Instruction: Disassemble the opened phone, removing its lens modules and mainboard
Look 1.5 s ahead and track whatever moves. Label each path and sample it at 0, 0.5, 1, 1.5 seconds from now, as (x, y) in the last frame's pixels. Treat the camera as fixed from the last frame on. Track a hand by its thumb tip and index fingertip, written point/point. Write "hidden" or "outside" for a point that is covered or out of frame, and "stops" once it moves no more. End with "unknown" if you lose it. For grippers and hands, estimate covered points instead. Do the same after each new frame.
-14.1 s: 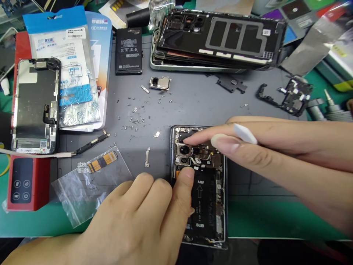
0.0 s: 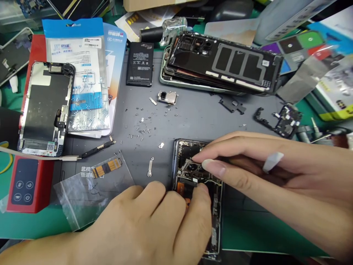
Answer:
white plastic pry tool: (272, 162) (244, 154) stops
left hand: (191, 219)/(202, 188) (186, 212)/(200, 189) (188, 209)/(202, 186) (190, 219)/(206, 188)
right hand: (199, 163)/(194, 159) (180, 166)/(183, 162) (190, 154)/(191, 160) (188, 157)/(190, 161)

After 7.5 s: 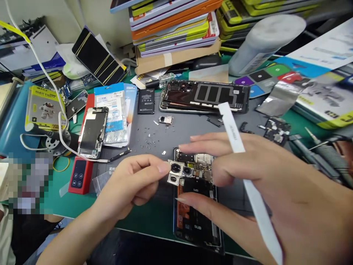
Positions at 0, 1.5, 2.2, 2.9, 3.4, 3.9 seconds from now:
white plastic pry tool: (249, 184) (213, 121) (237, 163) (261, 184) (268, 190) (276, 198)
multi-lens camera module: (179, 172) (188, 124) stops
left hand: (176, 163)/(160, 179) (151, 160)/(166, 179) (199, 256)/(191, 247) (178, 231)/(198, 236) (172, 229)/(189, 235) (171, 230)/(178, 230)
right hand: (182, 191)/(216, 188) (189, 130)/(201, 129) (234, 161)/(216, 173) (240, 193)/(256, 199) unknown

